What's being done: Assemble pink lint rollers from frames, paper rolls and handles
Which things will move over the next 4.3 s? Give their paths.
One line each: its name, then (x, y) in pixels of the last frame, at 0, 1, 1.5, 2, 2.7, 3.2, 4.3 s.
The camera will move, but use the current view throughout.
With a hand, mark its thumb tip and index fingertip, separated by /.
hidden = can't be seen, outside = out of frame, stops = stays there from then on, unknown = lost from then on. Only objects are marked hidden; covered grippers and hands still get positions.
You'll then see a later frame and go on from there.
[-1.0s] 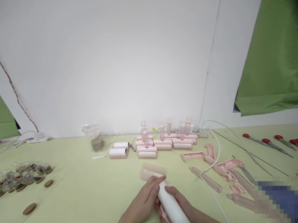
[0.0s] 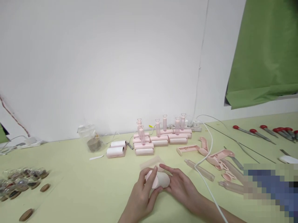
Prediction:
white paper roll: (159, 180) (151, 189) (150, 188) (147, 183) (150, 185) (155, 190) (158, 189)
pink roller frame: (188, 149) (188, 149) (188, 149) (177, 155) (152, 217) (154, 222) (161, 192)
round pink end cap: (152, 179) (150, 210) (149, 208) (148, 202) (157, 205) hidden hidden
left hand: (156, 187)/(157, 169) (152, 169)/(154, 167) (150, 169)/(152, 165) (143, 166)/(146, 163) (146, 169)/(144, 164) (158, 177)/(148, 160) (164, 199)/(161, 171)
right hand: (170, 168)/(160, 165) (179, 170)/(179, 173) (183, 149)/(179, 143) (183, 147)/(181, 147) (156, 169)/(157, 173) (159, 172)/(157, 164) (170, 200)/(165, 185)

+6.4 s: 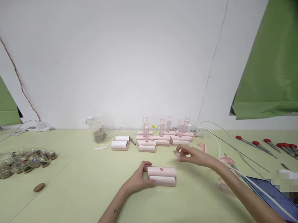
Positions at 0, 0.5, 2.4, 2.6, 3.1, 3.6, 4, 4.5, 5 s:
white paper roll: (162, 180) (164, 179) (165, 184) (165, 184) (166, 184) (166, 181) (164, 181) (170, 181) (174, 177)
pink roller frame: (162, 171) (163, 172) (167, 176) (167, 176) (168, 177) (167, 175) (166, 174) (170, 174) (172, 171)
translucent roller cover: (162, 183) (163, 184) (166, 188) (166, 188) (165, 189) (165, 186) (164, 186) (169, 187) (172, 184)
translucent pink handle: (182, 154) (163, 166) (164, 161) (164, 161) (166, 167) (164, 163) (163, 164) (165, 164) (167, 162)
pink heart-shaped handle cap: hidden hidden (227, 167) (222, 149) (166, 149) (166, 146) (163, 149) (164, 149) (166, 148)
left hand: (155, 185)/(152, 167) (155, 185)/(152, 167) (162, 171)/(163, 159) (172, 163)/(165, 148) (171, 159)/(167, 164) (171, 158)/(169, 163) (173, 160)/(167, 163) (156, 148)/(166, 164) (160, 147)/(165, 161)
right hand: (180, 159)/(177, 157) (166, 169)/(164, 168) (230, 166)/(223, 160) (223, 147)/(213, 144) (163, 152)/(161, 145) (166, 149)/(159, 141) (164, 153)/(157, 150) (163, 147)/(156, 145) (161, 148)/(156, 158)

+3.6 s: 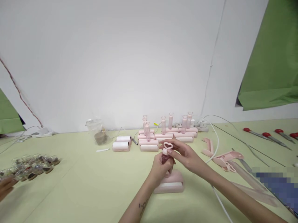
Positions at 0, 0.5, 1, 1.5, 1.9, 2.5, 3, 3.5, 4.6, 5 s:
white paper roll: (169, 185) (168, 185) (173, 187) (176, 185) (171, 186) (158, 157) stops
pink roller frame: (170, 178) (170, 178) (173, 179) (174, 178) (172, 178) (157, 151) stops
translucent roller cover: (169, 190) (168, 190) (172, 191) (175, 190) (169, 190) (156, 159) (153, 159) stops
translucent pink handle: (167, 165) (166, 166) (167, 166) (169, 165) (167, 165) (154, 141) stops
pink heart-shaped handle cap: (167, 148) (164, 152) (165, 151) (168, 150) (164, 148) (154, 131) stops
white paper roll: (121, 145) (121, 145) (121, 145) (121, 145) (121, 145) (121, 145) (121, 145) (153, 160) (180, 176) (191, 184)
translucent roller cover: (121, 149) (121, 149) (121, 149) (121, 149) (121, 149) (121, 149) (122, 149) (149, 166) (149, 169) (138, 172)
round pink end cap: hidden hidden hidden hidden hidden hidden hidden hidden (173, 184) (180, 189)
left hand: (174, 158)/(172, 163) (177, 160)/(171, 163) (158, 148)/(169, 164) (162, 148)/(168, 161) (171, 153)/(172, 158) (153, 159)/(151, 149) (128, 146)/(113, 143) (153, 176)/(140, 147) (153, 180)/(145, 152) (157, 173)/(149, 160)
right hand: (168, 149)/(160, 141) (166, 154)/(159, 150) (165, 148)/(157, 146) (163, 148)/(159, 159) (178, 134)/(168, 135) (223, 152)/(217, 151) (230, 155)/(224, 159) (177, 193)/(169, 177) (175, 163)/(166, 163) (184, 165)/(169, 165)

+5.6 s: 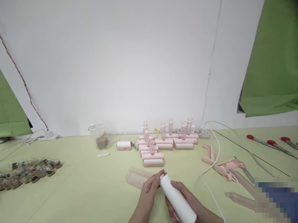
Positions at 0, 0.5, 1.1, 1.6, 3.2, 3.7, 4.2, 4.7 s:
white paper roll: (178, 199) (170, 189) (170, 187) (176, 190) (156, 192) (148, 172) (152, 177) (155, 181)
pink roller frame: (209, 154) (209, 154) (209, 154) (209, 154) (202, 140) (163, 167) (161, 174) (164, 181)
round pink end cap: (162, 177) (154, 174) (160, 184) (172, 198) (161, 211) (156, 185) (160, 193) hidden
left hand: (160, 176)/(165, 172) (158, 179)/(157, 166) (159, 191)/(160, 176) (171, 193)/(156, 167) (157, 171)/(158, 168) (145, 157)/(145, 155) (148, 164)/(149, 159) (165, 172)/(154, 159)
right hand: (168, 180)/(170, 208) (175, 170)/(166, 178) (179, 166)/(168, 165) (171, 200)/(171, 161) (201, 139)/(204, 141) (163, 163)/(158, 159) (159, 170)/(159, 160) (169, 177)/(166, 170)

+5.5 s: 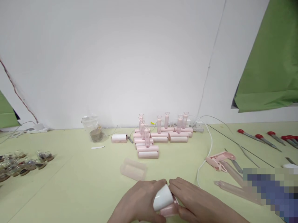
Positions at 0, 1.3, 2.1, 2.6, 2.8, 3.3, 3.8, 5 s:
white paper roll: (163, 198) (178, 166) (159, 186) (160, 187) (159, 187) (159, 188) (160, 190) (163, 190)
translucent roller cover: (134, 170) (147, 178) (159, 190) (160, 192) (159, 191) (160, 192) (161, 194) (162, 195)
pink roller frame: (170, 209) (174, 157) (157, 178) (158, 179) (157, 179) (157, 181) (157, 183) (164, 184)
translucent pink handle: (237, 176) (237, 176) (237, 176) (224, 154) (172, 167) (155, 173) (156, 175) (159, 170)
pink heart-shaped handle cap: (220, 167) (220, 167) (220, 167) (220, 167) hidden hidden hidden (228, 158)
left hand: (163, 218)/(167, 198) (136, 183)/(133, 158) (148, 192)/(144, 168) (150, 194)/(147, 174) (150, 194)/(148, 174) (150, 196)/(147, 175) (151, 197)/(147, 178) (171, 158)/(162, 165)
right hand: (180, 205)/(175, 205) (174, 157)/(168, 149) (208, 145)/(204, 148) (222, 161)/(224, 163) (178, 169)/(172, 164) (167, 168)/(165, 176) (159, 175)/(160, 177) (226, 158)/(230, 163)

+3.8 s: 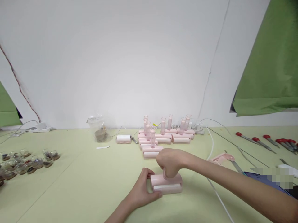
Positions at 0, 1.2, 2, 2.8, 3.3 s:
white paper roll: (167, 188) (171, 187) (170, 187) (171, 185) (173, 187)
pink roller frame: (166, 180) (173, 179) stops
translucent pink handle: (167, 171) (168, 167) (167, 167) (167, 165) (170, 168)
pink heart-shaped handle cap: hidden (229, 158) (168, 152) stops
left hand: (158, 194)/(154, 177) (178, 156)/(169, 164) (176, 160)/(170, 166) (177, 163)/(170, 164) (166, 152)/(171, 167)
right hand: (167, 173)/(168, 175) (227, 158)/(231, 163) (170, 154)/(164, 148) (165, 157)/(168, 158) (166, 154)/(164, 159)

